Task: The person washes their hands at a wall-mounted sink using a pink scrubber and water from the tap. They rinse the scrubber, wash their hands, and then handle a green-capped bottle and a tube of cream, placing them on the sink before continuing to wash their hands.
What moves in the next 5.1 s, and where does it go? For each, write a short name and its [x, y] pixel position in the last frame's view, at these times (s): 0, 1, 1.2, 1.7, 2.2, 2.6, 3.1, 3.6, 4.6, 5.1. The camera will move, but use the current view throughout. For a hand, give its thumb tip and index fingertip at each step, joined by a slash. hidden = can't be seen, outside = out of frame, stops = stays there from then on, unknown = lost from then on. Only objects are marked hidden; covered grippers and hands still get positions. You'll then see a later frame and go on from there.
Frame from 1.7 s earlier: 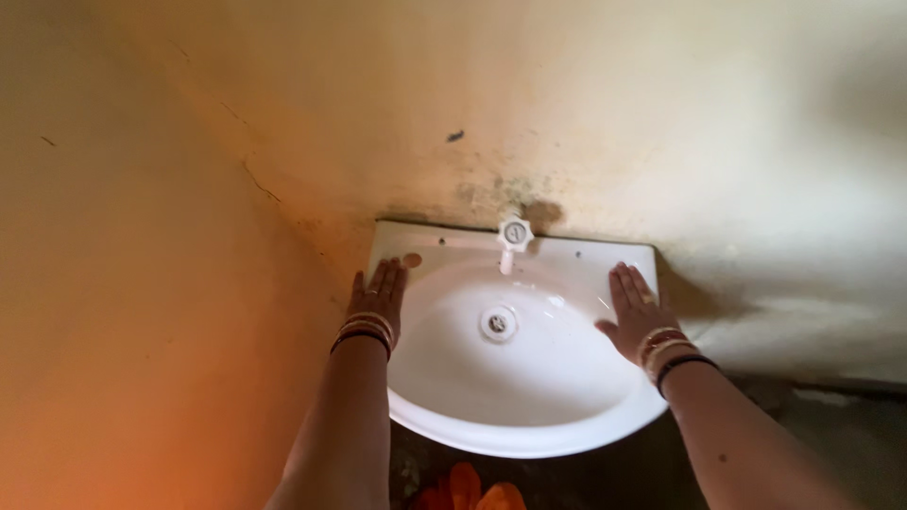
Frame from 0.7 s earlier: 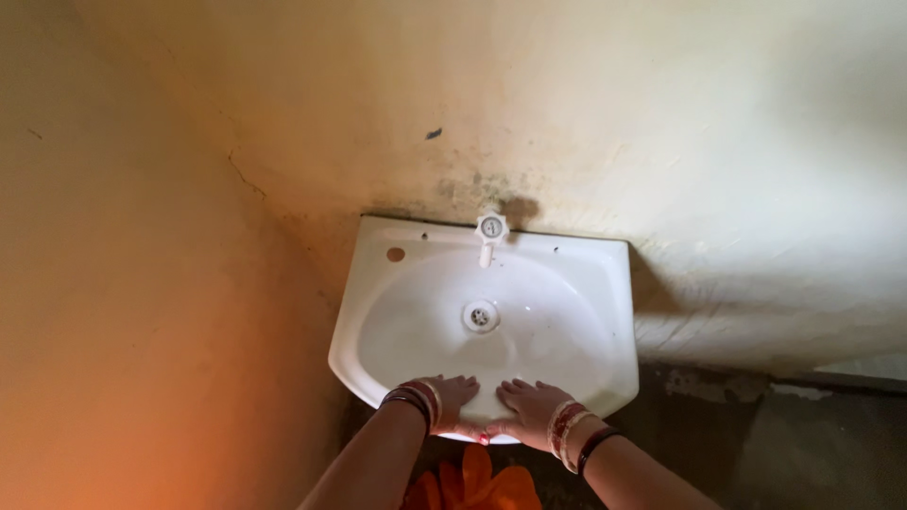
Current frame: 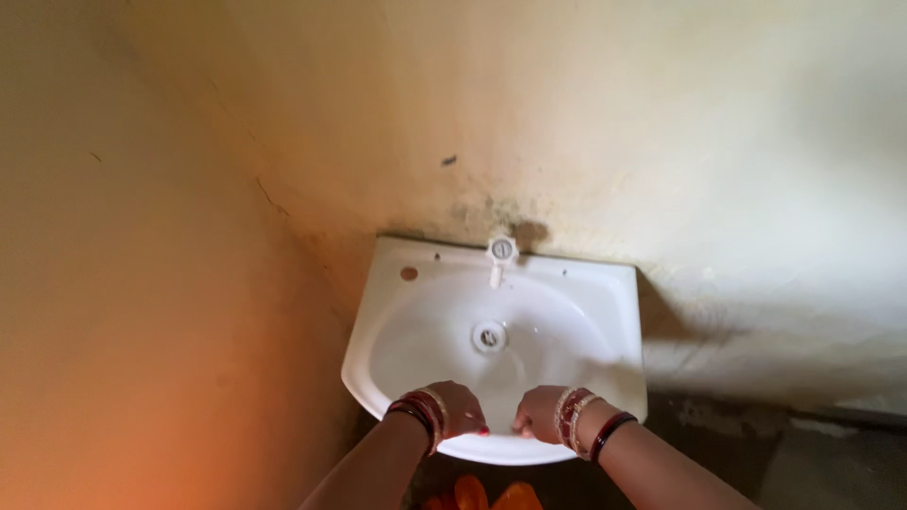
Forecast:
white soap bottle with green pump: hidden hidden hidden hidden hidden outside outside outside [412, 281] [408, 258]
white and pink tube with orange cap: hidden hidden hidden hidden hidden outside outside outside [456, 272] [500, 288]
white star-shaped tap knob: [502, 249] hidden hidden [498, 231] [494, 247] stops
left hand: [484, 426]/[478, 417] [510, 287]/[504, 280] [506, 295]/[501, 292] [499, 282]/[494, 278] [249, 269]/[302, 260] outside outside outside [422, 301]/[389, 253] [420, 267]/[401, 238]
right hand: [519, 424]/[519, 414] [481, 243]/[488, 247] [505, 250]/[512, 249] [486, 195]/[507, 204] [278, 245]/[286, 274] outside outside outside [463, 272]/[456, 255] [501, 288]/[503, 277]

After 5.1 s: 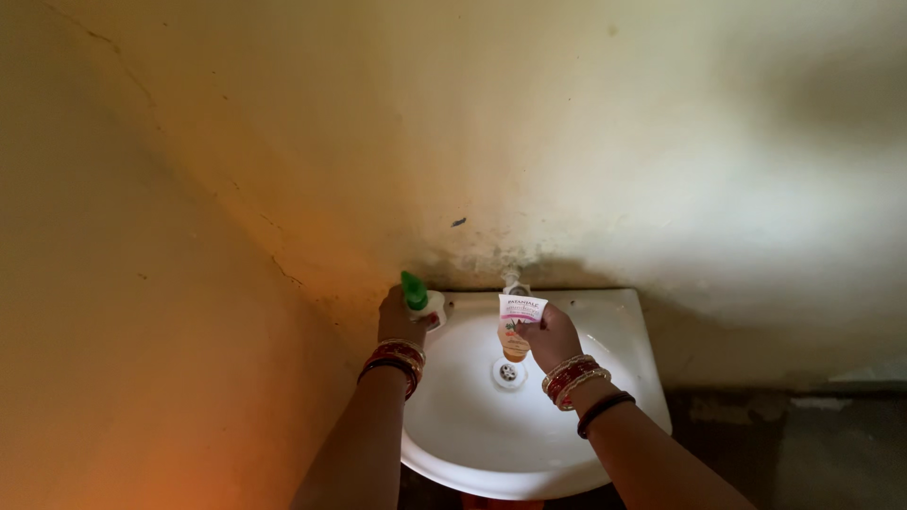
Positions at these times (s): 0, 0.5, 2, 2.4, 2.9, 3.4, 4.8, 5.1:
white and pink tube with orange cap: [517, 324] [508, 327] [509, 388] [507, 386] [506, 387] [505, 383] [508, 361] [508, 359]
left hand: [439, 315]/[418, 290] [432, 317]/[389, 288] [522, 313]/[516, 295] [524, 335]/[510, 292] [521, 329]/[507, 292] [528, 322]/[510, 296] [538, 292]/[538, 285] [534, 297]/[535, 291]
right hand: [518, 324]/[518, 313] [508, 327]/[509, 313] [506, 345]/[508, 348] [503, 349]/[505, 350] [502, 347]/[508, 354] [509, 342]/[511, 353] [511, 335]/[513, 342] [512, 338]/[511, 338]

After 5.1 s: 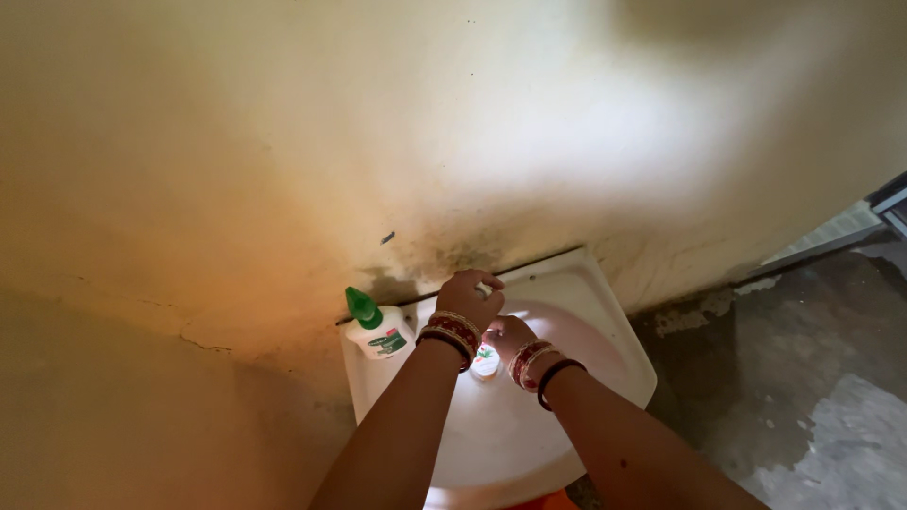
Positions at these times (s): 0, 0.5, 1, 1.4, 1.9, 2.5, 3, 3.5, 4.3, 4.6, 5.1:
white and pink tube with orange cap: [486, 358] [493, 362] [492, 356] [480, 371] [484, 383] [482, 363] [485, 355] [497, 351] hidden hidden [497, 394]
left hand: [497, 297]/[496, 288] [490, 282]/[489, 280] [496, 293]/[476, 268] [461, 339]/[460, 330] [485, 360]/[468, 353] [488, 372]/[467, 343] [492, 362]/[476, 336] [507, 347]/[492, 330] [486, 329]/[481, 332] [490, 329]/[488, 325] [494, 334]/[492, 329]
right hand: [484, 336]/[484, 336] [480, 329]/[483, 332] [488, 328]/[488, 323] [478, 339]/[482, 321] [505, 369]/[486, 347] [470, 363]/[468, 334] [482, 367]/[480, 344] [489, 357]/[486, 344] [477, 358]/[485, 349] [472, 356]/[469, 349] [482, 343]/[481, 334]

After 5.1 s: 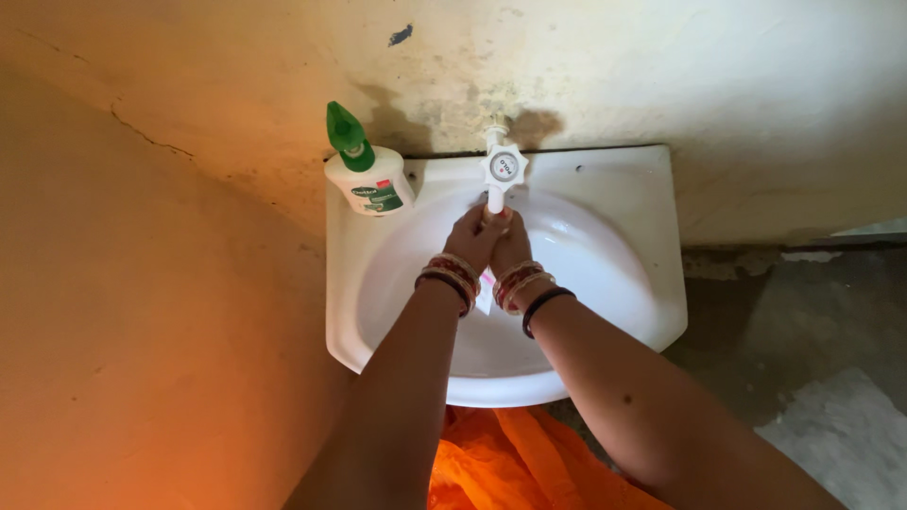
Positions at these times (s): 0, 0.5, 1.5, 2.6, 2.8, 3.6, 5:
white and pink tube with orange cap: [486, 283] [495, 261] [507, 268] [497, 271] [500, 260] [500, 258] [502, 226]
left hand: [501, 216]/[498, 210] [482, 224]/[469, 222] [484, 222]/[487, 212] [478, 221]/[479, 215] [475, 216]/[475, 212] [475, 226]/[476, 219] [527, 227]/[488, 204]
right hand: [483, 223]/[484, 213] [504, 267]/[507, 257] [496, 221]/[491, 228] [499, 215]/[491, 215] [497, 206]/[493, 211] [501, 223]/[497, 221] [493, 245]/[490, 229]

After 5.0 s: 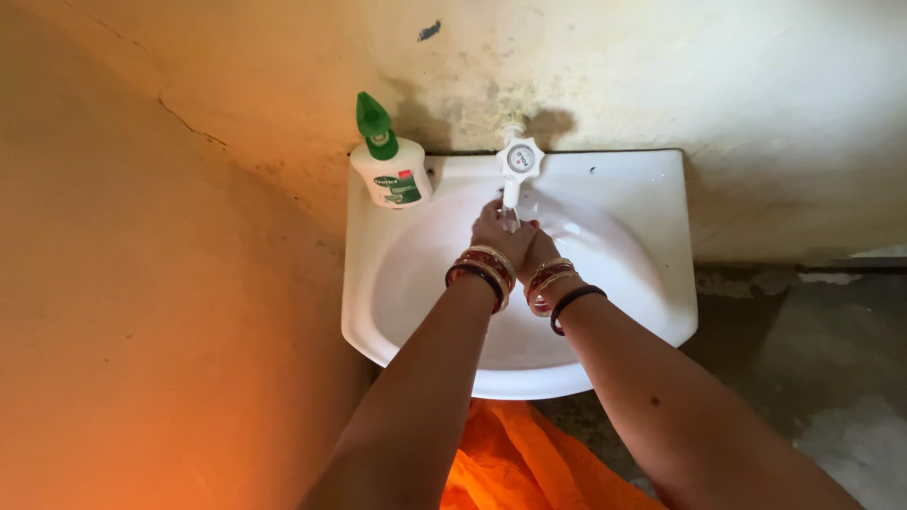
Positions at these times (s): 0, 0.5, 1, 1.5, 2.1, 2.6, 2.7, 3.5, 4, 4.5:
white soap bottle with green pump: [391, 171] [391, 171] [391, 171] [391, 171] [391, 171] [408, 161] [408, 174] [482, 233] [495, 230] [496, 253]
white and pink tube with orange cap: [510, 227] [511, 226] [542, 260] [666, 175] [665, 154] stops
white star-shaped tap knob: [520, 159] [520, 159] [519, 141] [530, 140] [512, 126] [519, 127] [519, 130] hidden hidden hidden
left hand: [534, 226]/[498, 204] [498, 219]/[488, 201] [537, 146]/[514, 134] [545, 158]/[537, 148] [540, 131]/[487, 101] [407, 131]/[393, 85] [409, 155]/[413, 112] [498, 211]/[494, 174] [505, 203]/[492, 178] [501, 213]/[488, 184]
right hand: [501, 245]/[498, 230] [491, 229]/[488, 220] [533, 256]/[533, 254] [646, 181]/[654, 184] [613, 209]/[640, 215] [506, 144]/[504, 111] [507, 151]/[501, 118] [483, 159]/[495, 133] [490, 159]/[501, 138] [484, 178]/[496, 163]

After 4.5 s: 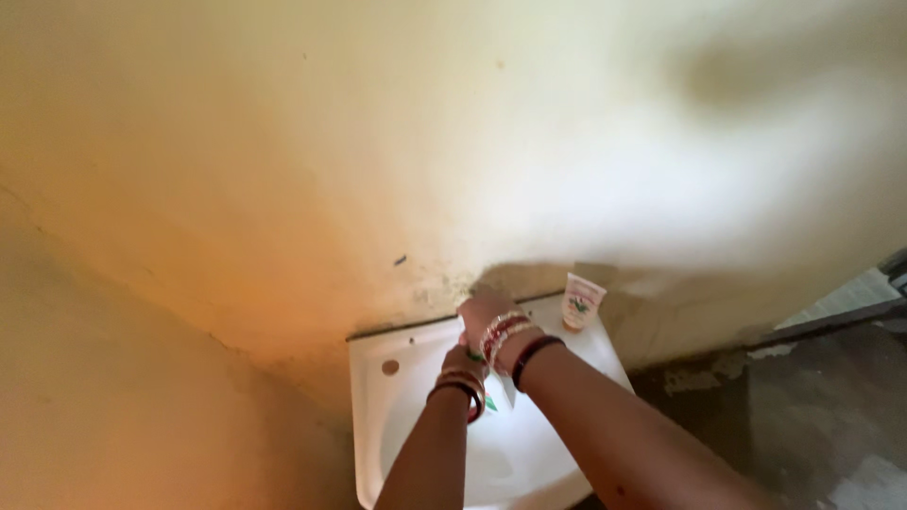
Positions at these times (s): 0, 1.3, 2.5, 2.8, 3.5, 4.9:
white soap bottle with green pump: [493, 391] [497, 386] [498, 385] [502, 384] [499, 385] [493, 409]
left hand: [490, 356]/[475, 333] [485, 352]/[481, 343] [484, 350]/[487, 346] [502, 374]/[503, 367] [509, 373]/[496, 370] [479, 368]/[480, 354]
right hand: [466, 337]/[473, 324] [483, 334]/[478, 327] [477, 337]/[472, 325] [477, 336]/[479, 330] [479, 347]/[470, 320] [477, 360]/[471, 366]

